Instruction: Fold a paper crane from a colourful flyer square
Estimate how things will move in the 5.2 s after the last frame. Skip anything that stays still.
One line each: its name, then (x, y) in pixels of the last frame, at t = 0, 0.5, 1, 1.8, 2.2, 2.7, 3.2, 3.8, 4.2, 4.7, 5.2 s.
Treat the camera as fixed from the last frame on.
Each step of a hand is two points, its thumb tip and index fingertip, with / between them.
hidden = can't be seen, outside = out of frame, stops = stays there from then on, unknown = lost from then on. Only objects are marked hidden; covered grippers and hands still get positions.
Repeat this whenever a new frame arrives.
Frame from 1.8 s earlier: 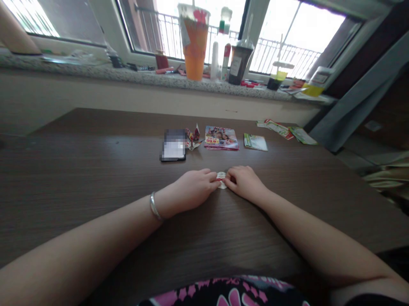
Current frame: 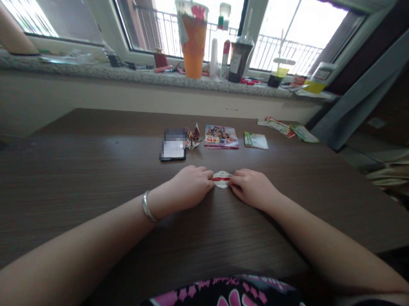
left hand: (208, 188)/(210, 188) (207, 187)/(210, 189) (209, 187)/(214, 186) (215, 190)/(222, 185) (211, 187)/(223, 182) (212, 183)/(222, 179) (220, 185)/(222, 179) (214, 181)/(221, 177) (216, 183)/(220, 177) (217, 183)/(215, 182) (216, 183)/(215, 181)
right hand: (231, 185)/(231, 187) (232, 185)/(233, 188) (232, 185)/(231, 188) (234, 180)/(232, 180) (233, 179)/(228, 180) (234, 181)/(226, 179) (228, 183)/(224, 182) (224, 186)/(222, 182) stops

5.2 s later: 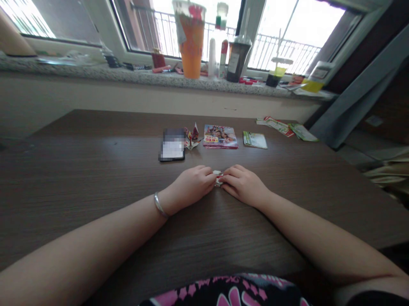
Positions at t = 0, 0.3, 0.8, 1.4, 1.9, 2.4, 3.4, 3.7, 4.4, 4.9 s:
left hand: (215, 183)/(213, 181) (216, 183)/(213, 182) (217, 184)/(213, 184) (217, 185)/(213, 186) (217, 186)/(214, 186) (217, 186)/(214, 186) (215, 186)/(214, 186) (212, 185)/(217, 183) (211, 188)/(211, 189) (210, 189)/(221, 187)
right hand: (222, 186)/(220, 182) (222, 186)/(221, 183) (222, 186)/(224, 185) (223, 185)/(223, 186) (223, 185)/(225, 185) (224, 184)/(227, 184) (225, 182)/(226, 184) (224, 181)/(229, 186) (225, 183)/(227, 184) (226, 181)/(227, 183)

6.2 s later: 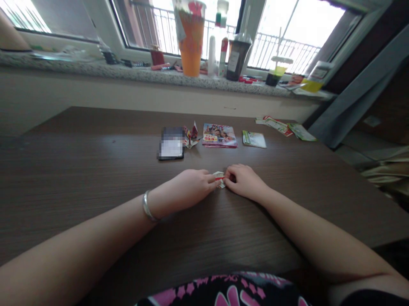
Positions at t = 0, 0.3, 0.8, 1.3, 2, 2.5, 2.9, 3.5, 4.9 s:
left hand: (209, 188)/(218, 187) (208, 189)/(215, 188) (209, 188)/(216, 187) (211, 190)/(215, 188) (213, 190)/(221, 185) (210, 186)/(221, 181) (210, 186)/(219, 183) (216, 183)/(212, 182) (214, 181)/(209, 182)

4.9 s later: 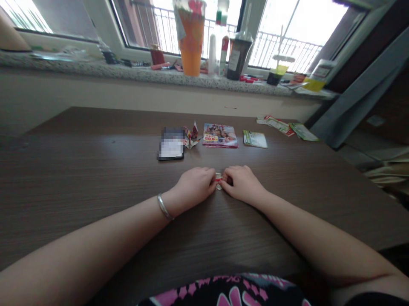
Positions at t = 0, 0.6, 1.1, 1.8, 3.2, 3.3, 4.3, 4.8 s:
left hand: (215, 183)/(210, 184) (214, 184)/(215, 175) (211, 184)/(218, 171) (214, 180)/(216, 175) (212, 181)/(216, 179) (215, 185)/(217, 180) (217, 184)/(217, 184) (215, 184)/(214, 184)
right hand: (221, 182)/(226, 184) (226, 183)/(228, 181) (228, 179)/(223, 175) (227, 178)/(227, 178) (223, 182)/(223, 183) stops

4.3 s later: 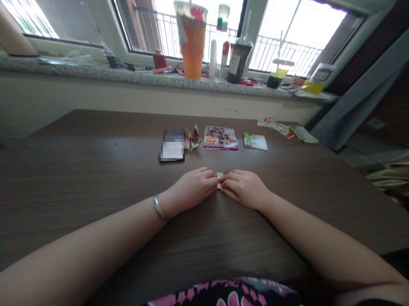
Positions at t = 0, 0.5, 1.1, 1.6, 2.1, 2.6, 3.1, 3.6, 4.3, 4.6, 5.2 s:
left hand: (218, 186)/(217, 186) (215, 186)/(215, 186) (214, 189)/(213, 188) (209, 188)/(220, 186) (212, 189)/(218, 187) (213, 188)/(215, 188) (213, 190)/(216, 188) (212, 189)/(216, 188) (212, 190)/(212, 191) (210, 189)/(207, 192) (212, 191)/(211, 192)
right hand: (222, 190)/(223, 188) (223, 187)/(223, 188) (223, 185)/(228, 187) (224, 183)/(230, 187) (224, 181)/(229, 184) (224, 181)/(228, 184) (226, 182)/(227, 182) (226, 183)/(224, 185) (229, 185)/(226, 188) (232, 185)/(230, 188) (237, 185)/(232, 188)

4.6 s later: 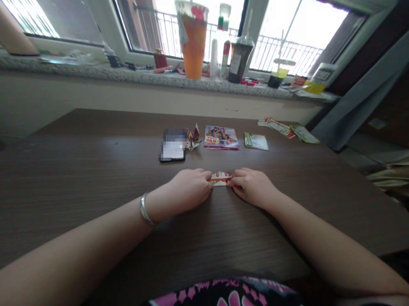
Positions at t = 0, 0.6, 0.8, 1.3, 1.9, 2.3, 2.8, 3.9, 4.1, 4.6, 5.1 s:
red and white folded flyer paper: (221, 178) (223, 178) (223, 178) (223, 178) (226, 181) (228, 185) (218, 179) stops
left hand: (210, 189)/(207, 191) (212, 190)/(211, 191) (212, 190)/(213, 189) (213, 191)/(215, 188) (214, 190)/(222, 185) (214, 188)/(222, 185) (217, 184)/(216, 182) (217, 185)/(214, 186) stops
right hand: (232, 185)/(230, 187) (237, 185)/(232, 187) (237, 185)/(233, 187) (233, 186)/(233, 188) (234, 176)/(229, 175) (233, 179)/(225, 179) (231, 186)/(226, 189) (224, 188)/(225, 187) stops

